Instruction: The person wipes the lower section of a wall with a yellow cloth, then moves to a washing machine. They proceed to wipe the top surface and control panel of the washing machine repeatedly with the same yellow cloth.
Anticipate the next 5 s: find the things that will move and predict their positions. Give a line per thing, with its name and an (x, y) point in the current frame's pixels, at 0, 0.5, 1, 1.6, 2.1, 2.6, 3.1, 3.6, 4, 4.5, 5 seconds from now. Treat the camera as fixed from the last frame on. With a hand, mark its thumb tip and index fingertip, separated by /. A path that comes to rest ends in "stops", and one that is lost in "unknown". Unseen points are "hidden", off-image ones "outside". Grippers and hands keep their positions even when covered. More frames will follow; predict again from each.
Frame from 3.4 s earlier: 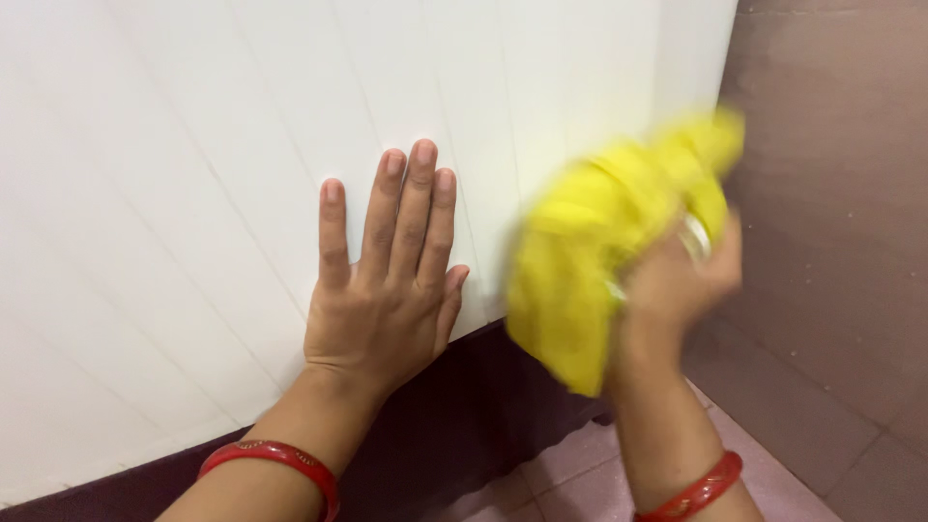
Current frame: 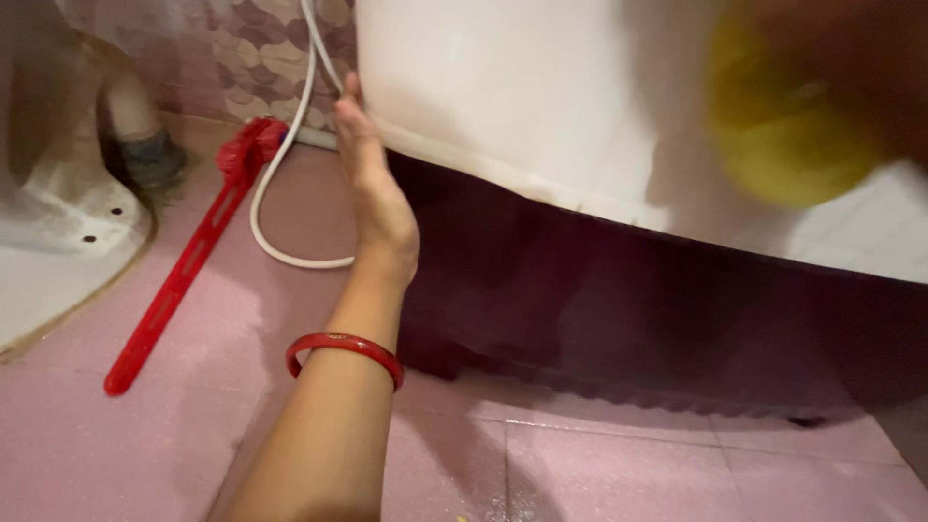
yellow cloth: hidden (664, 289) (538, 171) (581, 296) (602, 356) (546, 298) (918, 330) (735, 305) outside (762, 378) outside
left hand: (341, 108)/(349, 70) (349, 119)/(334, 112) (251, 178)/(350, 165) (222, 188)/(337, 191) (258, 182)/(303, 195) (332, 159)/(342, 163) (665, 159)/(582, 109) (711, 240)/(781, 203) (716, 249)/(788, 216) (790, 277)/(834, 229) (861, 266)/outside

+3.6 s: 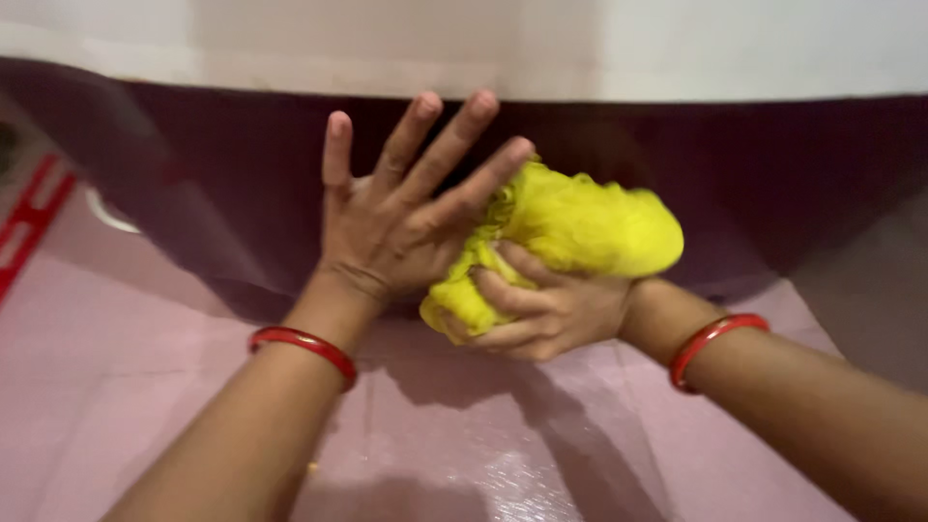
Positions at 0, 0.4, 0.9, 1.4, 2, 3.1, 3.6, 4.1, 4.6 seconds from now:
yellow cloth: (551, 239) (869, 215) (607, 307) outside (893, 187) (862, 288) (636, 235) hidden hidden
left hand: (469, 183)/(519, 126) (486, 190)/(548, 136) (547, 212)/(572, 148) (629, 181)/(698, 102) (618, 187)/(684, 107) (610, 183)/(681, 115) (459, 129)/outside unknown
right hand: (510, 325)/(477, 326) (792, 272)/(814, 247) (564, 350)/(540, 350) outside outside (798, 228)/(813, 227) (579, 216)/(581, 169) unknown

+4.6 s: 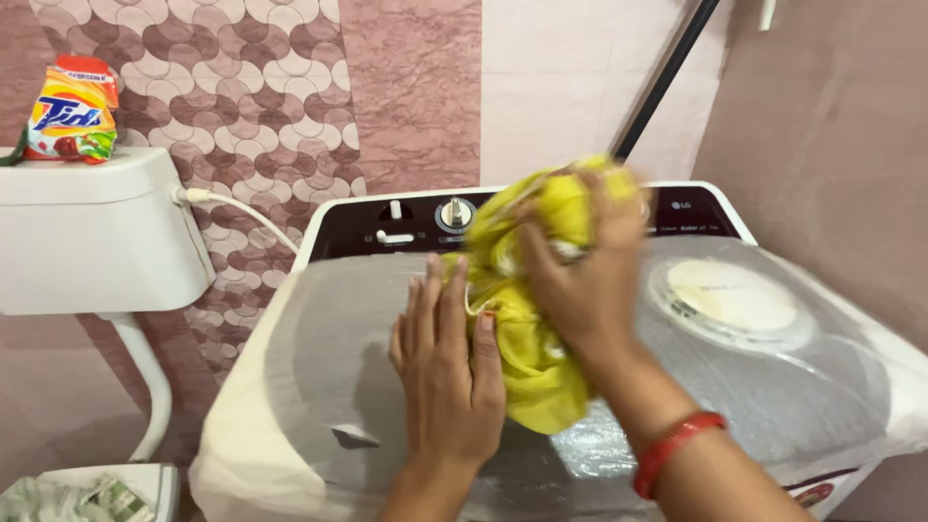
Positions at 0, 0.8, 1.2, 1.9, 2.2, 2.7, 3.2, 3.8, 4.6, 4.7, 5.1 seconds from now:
yellow cloth: (544, 283) (524, 369) (633, 292) (600, 303) (430, 314) (535, 287) (391, 396) (415, 375) (372, 433) (389, 442) (636, 331)
left hand: (486, 323)/(460, 269) (427, 338)/(439, 352) (421, 376)/(402, 340) (389, 326)/(355, 295) (378, 325)/(340, 309) (360, 317)/(329, 307) (260, 319)/(286, 309) (272, 313)/(288, 301) (277, 301)/(303, 299) (335, 305)/(325, 294) (383, 342)/(359, 314)
right hand: (519, 220)/(566, 182) (493, 381)/(503, 338) (599, 289)/(621, 263) (580, 306)/(635, 281) (394, 337)/(418, 291) (502, 293)/(532, 254) (416, 441)/(395, 385) (357, 431)/(385, 354) (377, 520)/(347, 463) (407, 513)/(380, 472) (591, 344)/(631, 302)

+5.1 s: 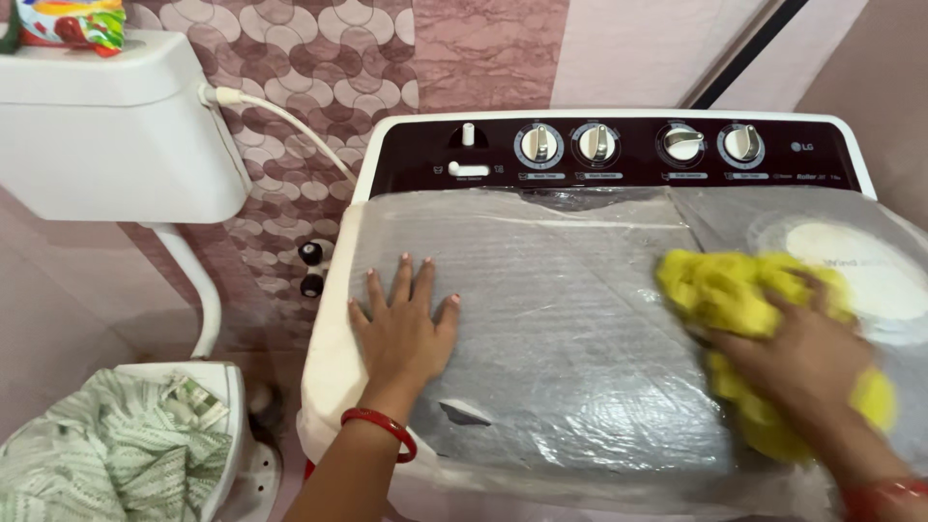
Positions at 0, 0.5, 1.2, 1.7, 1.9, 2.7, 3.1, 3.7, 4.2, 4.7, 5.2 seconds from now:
yellow cloth: (766, 336) (783, 412) (669, 379) (531, 319) (652, 289) (861, 231) (777, 294) (836, 356) outside (761, 265) (808, 249)
left hand: (450, 300)/(426, 261) (471, 301)/(448, 260) (449, 300)/(434, 262) (472, 324)/(454, 274) (475, 303)/(452, 272) (528, 296)/(452, 275) (541, 284)/(472, 262) (563, 266)/(537, 233) (614, 276)/(572, 245) (607, 296)/(562, 260) (600, 301)/(560, 256)
right hand: (700, 340)/(766, 296) (779, 471)/(797, 379) (666, 439)/(699, 325) (502, 357)/(488, 310) (640, 321)/(629, 258) (840, 239)/(867, 214) (729, 331)/(759, 289) (777, 418)/(816, 340) outside (736, 293)/(737, 253) (730, 241)/(761, 240)

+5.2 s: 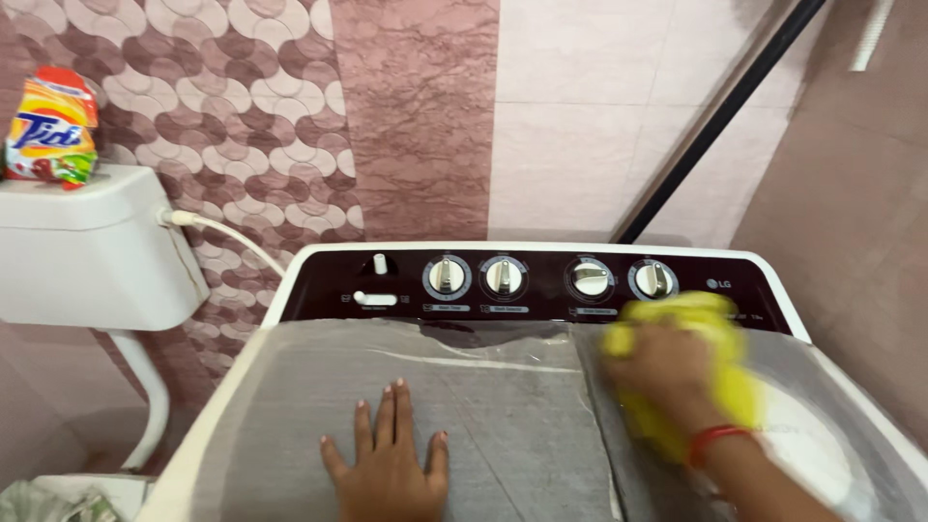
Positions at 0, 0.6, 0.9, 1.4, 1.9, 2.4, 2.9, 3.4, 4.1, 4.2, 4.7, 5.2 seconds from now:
yellow cloth: (684, 365) (723, 396) (513, 410) (637, 404) (401, 469) (584, 428) (285, 479) (342, 504) (536, 404) (567, 382) (803, 419) (716, 480)
left hand: (435, 437)/(395, 378) (412, 434)/(374, 363) (383, 428)/(312, 388) (343, 444)/(303, 382) (261, 405)/(236, 370) (249, 398)/(218, 372) (153, 372)/(204, 363) (309, 343)/(290, 323) (474, 417)/(438, 363) (465, 412)/(429, 363) (468, 381)/(423, 316) (472, 406)/(447, 363)
right hand: (600, 355)/(640, 350) (668, 425)/(697, 325) (451, 440)/(461, 348) (564, 374)/(618, 345) outside/(366, 441) (510, 408)/(546, 346) (289, 521)/(230, 485) outside/(293, 514) (512, 419)/(499, 374) (546, 394)/(540, 348) (686, 420)/(691, 381) outside/(749, 487)

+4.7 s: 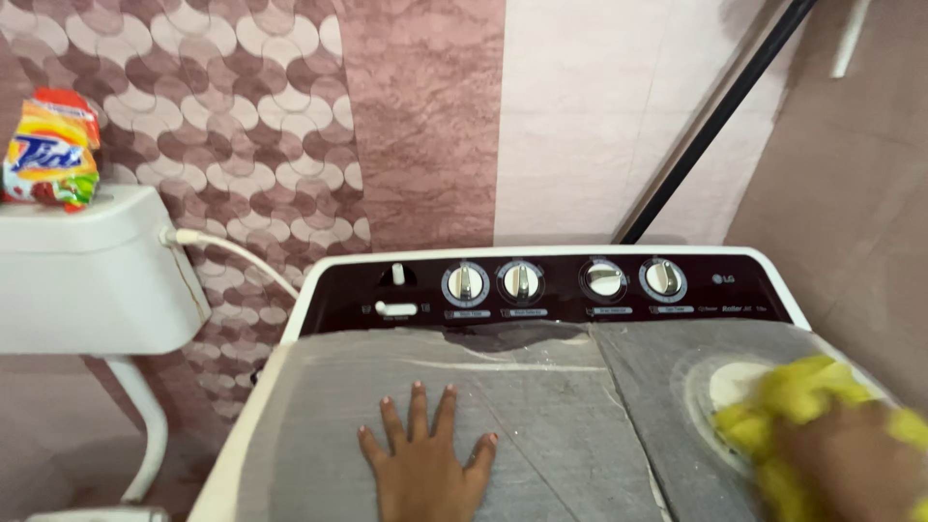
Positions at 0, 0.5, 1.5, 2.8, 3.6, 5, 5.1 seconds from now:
yellow cloth: (812, 432) (735, 499) (678, 474) (725, 349) (712, 334) (807, 379) (805, 354)
left hand: (495, 409)/(447, 345) (494, 435)/(463, 392) (482, 428)/(450, 384) (634, 334)/(604, 298) (635, 347)/(616, 298) (666, 334)/(639, 306) (667, 335)/(640, 307)
right hand: (700, 439)/(700, 400) outside/(768, 503) (616, 502)/(607, 426) (707, 368)/(715, 332) (678, 346)/(658, 294) (780, 386)/(778, 351) (753, 350)/(754, 303)

